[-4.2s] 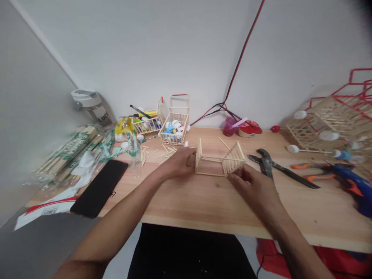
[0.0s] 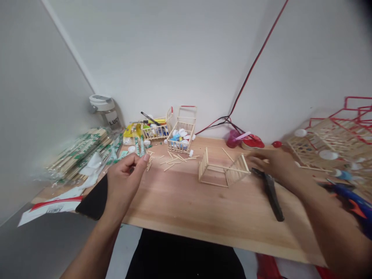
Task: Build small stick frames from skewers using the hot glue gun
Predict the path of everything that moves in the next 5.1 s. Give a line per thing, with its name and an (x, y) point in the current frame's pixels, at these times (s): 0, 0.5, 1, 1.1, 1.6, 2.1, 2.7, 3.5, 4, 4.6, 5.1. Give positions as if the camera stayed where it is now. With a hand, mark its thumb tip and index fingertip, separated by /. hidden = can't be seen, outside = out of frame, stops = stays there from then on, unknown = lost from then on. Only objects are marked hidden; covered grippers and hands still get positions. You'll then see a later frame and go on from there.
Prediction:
short wooden stick: (228, 154) (229, 150) (222, 142) (218, 145) (215, 150) (216, 150) (216, 150) (218, 148) (236, 163) (260, 181) (261, 177)
left hand: (147, 158)/(139, 174) (176, 145)/(176, 150) (192, 145)/(197, 143) (194, 145)/(199, 143) (200, 148)/(207, 146) (205, 148)/(211, 147) (205, 148)/(212, 148) (209, 144)/(214, 143) (210, 139)/(216, 134) (200, 173)/(204, 167) (205, 171)/(208, 167)
right hand: (254, 159)/(253, 160) (232, 151)/(239, 155) (229, 147)/(233, 150) (226, 149)/(231, 152) (223, 153)/(232, 155) (225, 153)/(229, 155) stops

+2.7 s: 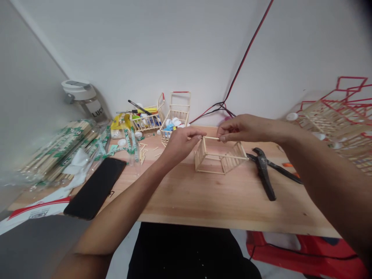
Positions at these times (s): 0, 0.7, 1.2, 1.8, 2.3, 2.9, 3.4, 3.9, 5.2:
unfinished wooden stick frame: (218, 157) (218, 156) (220, 156) (221, 160) stops
short wooden stick: (212, 138) (214, 136) (233, 149) (256, 166) (257, 161) (257, 160) (273, 152) (225, 147) (218, 154)
left hand: (200, 137)/(208, 136) (205, 132)/(209, 131) (206, 125)/(213, 120) (196, 162)/(201, 156) (202, 160)/(204, 156) (203, 161)/(205, 159) stops

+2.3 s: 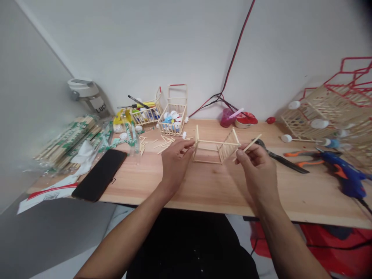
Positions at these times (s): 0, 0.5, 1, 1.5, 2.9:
short wooden stick: (248, 146) (248, 145) (262, 135) (217, 133) (210, 140)
right hand: (237, 151)/(239, 148) (236, 149)/(238, 148) (256, 139)/(254, 136) (225, 137)/(228, 134) (219, 144)/(223, 143)

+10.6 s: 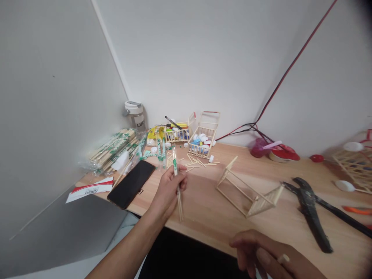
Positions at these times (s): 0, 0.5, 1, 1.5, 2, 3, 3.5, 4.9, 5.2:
unfinished wooden stick frame: (249, 191) (251, 189) (251, 178) stops
short wooden stick: hidden hidden hidden (246, 206) (245, 206) (225, 209) (251, 139) hidden (217, 140)
wrapped pair of chopsticks: (177, 184) (211, 204) (192, 186) (228, 188) (227, 188) (203, 198) (206, 200) stops
left hand: (189, 174)/(186, 170) (217, 186)/(221, 180) (194, 170)/(195, 165) (188, 158)/(192, 157) (187, 158)/(187, 157) (189, 155)/(190, 152) (190, 156)/(189, 151) (170, 145)/(173, 144) (149, 149)/(150, 145)

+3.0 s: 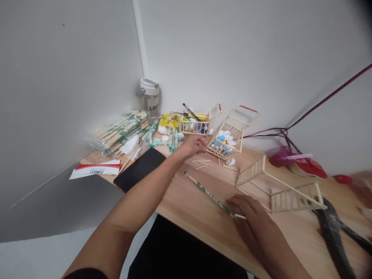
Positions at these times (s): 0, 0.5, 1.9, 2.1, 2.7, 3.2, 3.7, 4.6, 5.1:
short wooden stick: (240, 216) (314, 149) hidden (243, 140) (241, 138) (239, 136) (236, 136) stops
white bottle cap wheel: (165, 139) (165, 139) (165, 139) (165, 139) (184, 138) (207, 152) stops
left hand: (204, 151)/(206, 147) (206, 151)/(205, 146) (184, 136)/(187, 136) (161, 136)/(162, 132) (182, 142)/(182, 138) (205, 156)/(208, 153) (207, 157)/(209, 151) (211, 157)/(208, 149) (211, 157)/(210, 150)
right hand: (238, 216)/(226, 203) (269, 149)/(260, 150) unknown

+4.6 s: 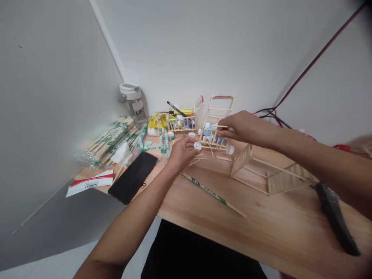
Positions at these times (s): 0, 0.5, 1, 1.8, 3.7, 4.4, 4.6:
right hand: (219, 133)/(224, 135) (218, 133)/(223, 134) (218, 133)/(223, 133) (218, 132)/(223, 133) (203, 147)/(206, 150) (204, 144)/(205, 149) (205, 144)/(204, 149)

